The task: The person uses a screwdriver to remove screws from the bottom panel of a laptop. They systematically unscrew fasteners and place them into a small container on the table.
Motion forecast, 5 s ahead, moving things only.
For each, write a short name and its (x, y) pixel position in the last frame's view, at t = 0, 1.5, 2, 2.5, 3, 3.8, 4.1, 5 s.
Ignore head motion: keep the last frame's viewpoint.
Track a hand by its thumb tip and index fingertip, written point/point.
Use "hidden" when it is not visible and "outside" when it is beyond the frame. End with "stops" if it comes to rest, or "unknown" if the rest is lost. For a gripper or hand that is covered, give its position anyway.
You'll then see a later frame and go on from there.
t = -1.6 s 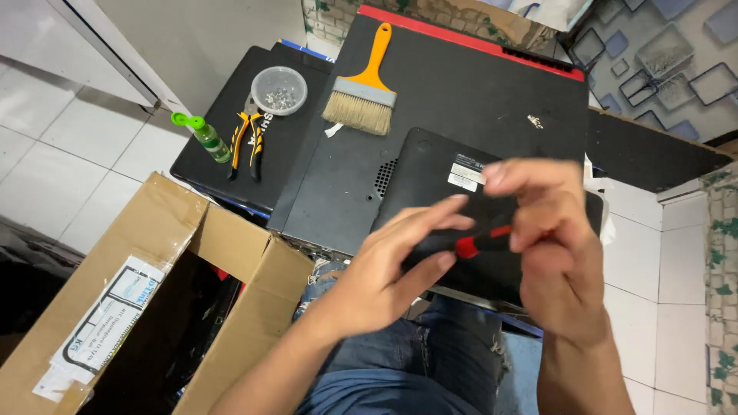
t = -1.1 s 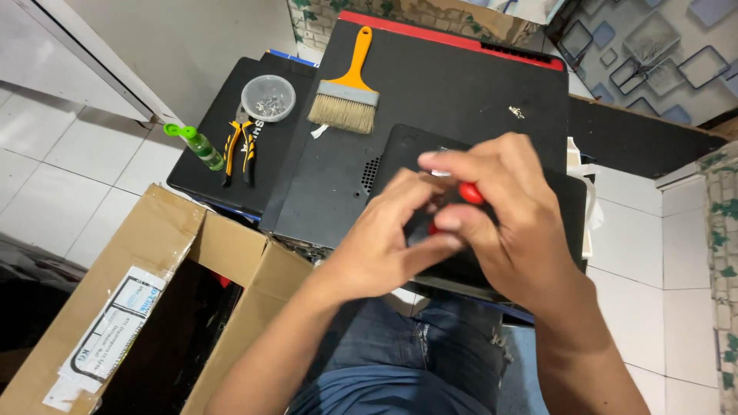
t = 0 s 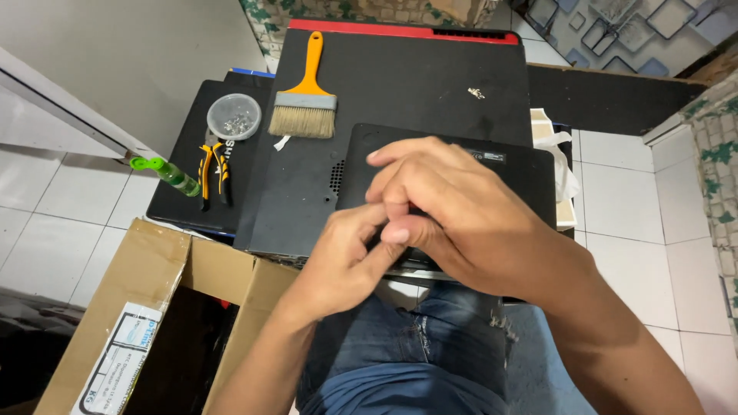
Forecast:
red and black screwdriver: hidden (415, 220) (429, 224) (439, 216) (424, 223) (427, 210) (424, 209) (416, 208)
left hand: (407, 229)/(402, 242) (398, 256)/(395, 242) (396, 246)/(392, 241) (397, 251)/(397, 235) (391, 257)/(392, 236) (390, 251)/(393, 242) stops
right hand: (403, 234)/(404, 223) (405, 237)/(425, 193) (434, 230)/(426, 207) (430, 228)/(428, 199) (410, 258)/(429, 207) (428, 207)/(435, 183) (423, 208)/(433, 178) (421, 215)/(420, 166)

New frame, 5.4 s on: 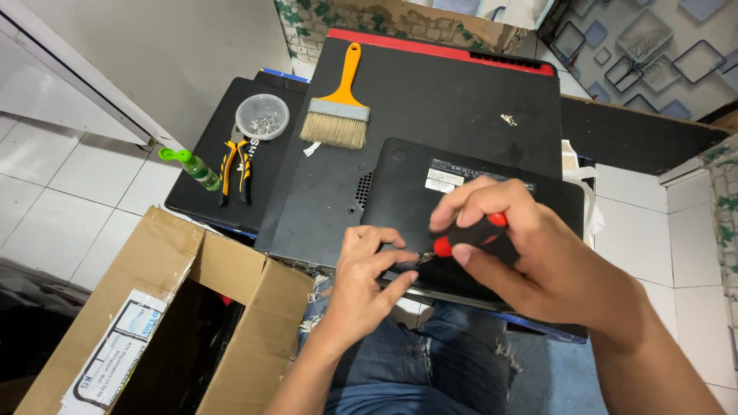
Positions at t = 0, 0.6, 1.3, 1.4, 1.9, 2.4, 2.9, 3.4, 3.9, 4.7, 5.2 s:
red and black screwdriver: (452, 242) (441, 237) (459, 229) (460, 226) (434, 227) (460, 229) (477, 237) (468, 238) (464, 242) (468, 269) (461, 259)
right hand: (465, 247)/(461, 225) (452, 244)/(435, 206) (451, 236)/(439, 201) (450, 228)/(441, 193) (420, 240)/(414, 196) (460, 250)/(448, 193) (472, 241)/(504, 177) (464, 238)/(496, 178) (463, 246)/(488, 183) (486, 276)/(488, 250) (475, 259)/(463, 229)

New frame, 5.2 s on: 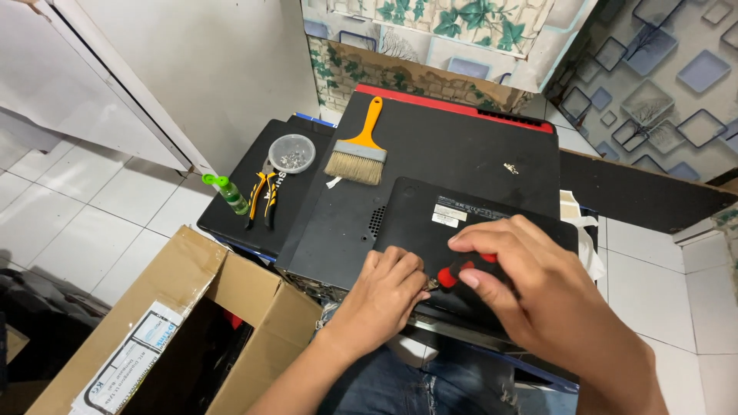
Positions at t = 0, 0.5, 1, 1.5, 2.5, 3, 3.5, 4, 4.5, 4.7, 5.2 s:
red and black screwdriver: (455, 273) (561, 292) (550, 286) (496, 281) (490, 279) (480, 274) (442, 265) (443, 263) (449, 261) (456, 263) (452, 268)
left hand: (429, 287)/(419, 285) (414, 286)/(421, 289) (417, 287)/(417, 289) (416, 299)/(422, 286) (413, 299)/(418, 289) (414, 300)/(418, 289) (408, 299)/(416, 285) (406, 295)/(421, 283) (421, 290)/(429, 288) stops
right hand: (467, 274)/(459, 249) (636, 286)/(648, 279) (619, 280)/(618, 267) (553, 278)/(562, 255) (544, 275)/(558, 254) (535, 274)/(536, 242) (481, 262)/(469, 246) (465, 270)/(460, 251) (449, 264)/(462, 233) (470, 268)/(461, 258) (461, 275)/(463, 258)

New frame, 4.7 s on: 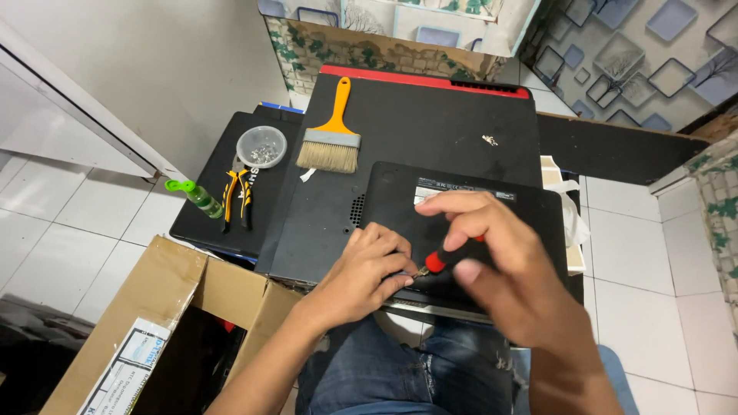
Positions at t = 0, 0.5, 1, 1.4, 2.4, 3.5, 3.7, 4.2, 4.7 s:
red and black screwdriver: (442, 258) (438, 263) (442, 263) (442, 270) (437, 262) (528, 247) (527, 248) (517, 250) (520, 251)
left hand: (413, 278)/(414, 277) (416, 283)/(409, 273) (408, 284)/(421, 276) (411, 285)/(415, 278) (419, 282)/(407, 275) (323, 212)/(326, 207) (327, 208)/(330, 209) (446, 249)/(453, 251) (470, 254)/(476, 249)
right hand: (457, 263)/(447, 251) (448, 269)/(450, 251) (438, 273)/(453, 235) (440, 269)/(453, 251) (417, 277)/(438, 241) (558, 233)/(592, 231) (554, 233)/(589, 232) (550, 238)/(581, 233) (549, 241)/(581, 234)

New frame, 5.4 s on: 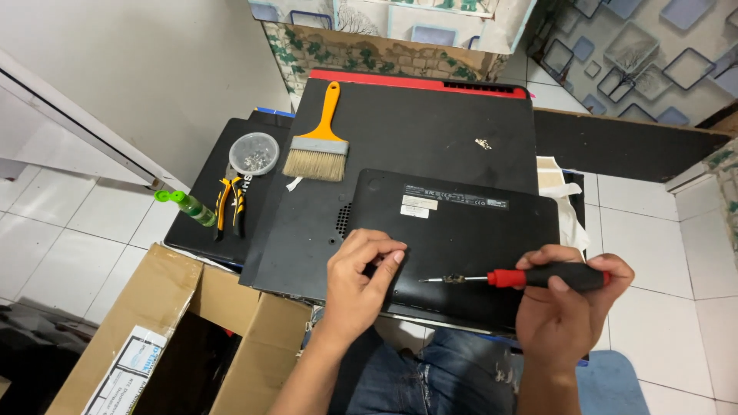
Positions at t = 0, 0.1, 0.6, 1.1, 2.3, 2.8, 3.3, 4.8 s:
red and black screwdriver: (515, 278) (517, 277) (519, 277) (518, 274) (514, 257) (513, 266) (513, 266) outside
black laptop: (451, 248) (451, 248) (451, 248) (451, 248) (439, 253) stops
left hand: (399, 252)/(406, 250) (401, 253)/(408, 251) (404, 255)/(410, 253) (405, 256)/(409, 255) (373, 310)/(344, 274) (361, 313)/(334, 300) (382, 324)/(351, 286) outside/(559, 404)
right hand: (554, 280)/(594, 268) (554, 281)/(595, 268) (558, 282)/(595, 267) (564, 273)/(592, 262) (561, 252)/(585, 251) (560, 254)/(569, 241) (562, 260)/(574, 246) outside

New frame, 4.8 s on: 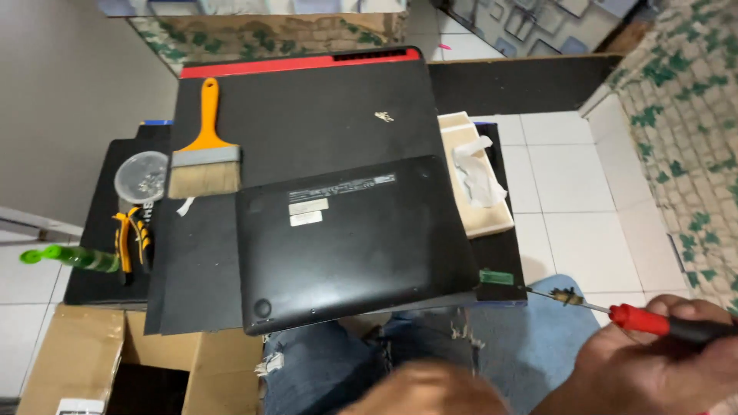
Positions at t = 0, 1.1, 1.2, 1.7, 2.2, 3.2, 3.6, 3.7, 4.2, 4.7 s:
red and black screwdriver: (649, 322) (374, 221) (373, 221) (370, 228) (358, 198) (341, 208) (333, 213) (339, 210) (335, 196) (332, 215)
left hand: (481, 400)/(479, 373) (354, 290)/(333, 238) (354, 289)/(333, 238) (352, 290)/(330, 239) (326, 269)/(328, 239) (344, 211)/(290, 111) (357, 219)/(343, 164) (347, 208)/(353, 174) (361, 214)/(338, 198) (359, 224)/(355, 191)
right hand: (681, 325)/(705, 314) (389, 211)/(421, 184) (387, 211)/(420, 185) (384, 221)/(415, 195) (357, 184)/(371, 129) (316, 220)/(314, 191) (317, 181)/(293, 157) (322, 170)/(298, 138) (314, 184)/(301, 152) (305, 174)/(300, 166)

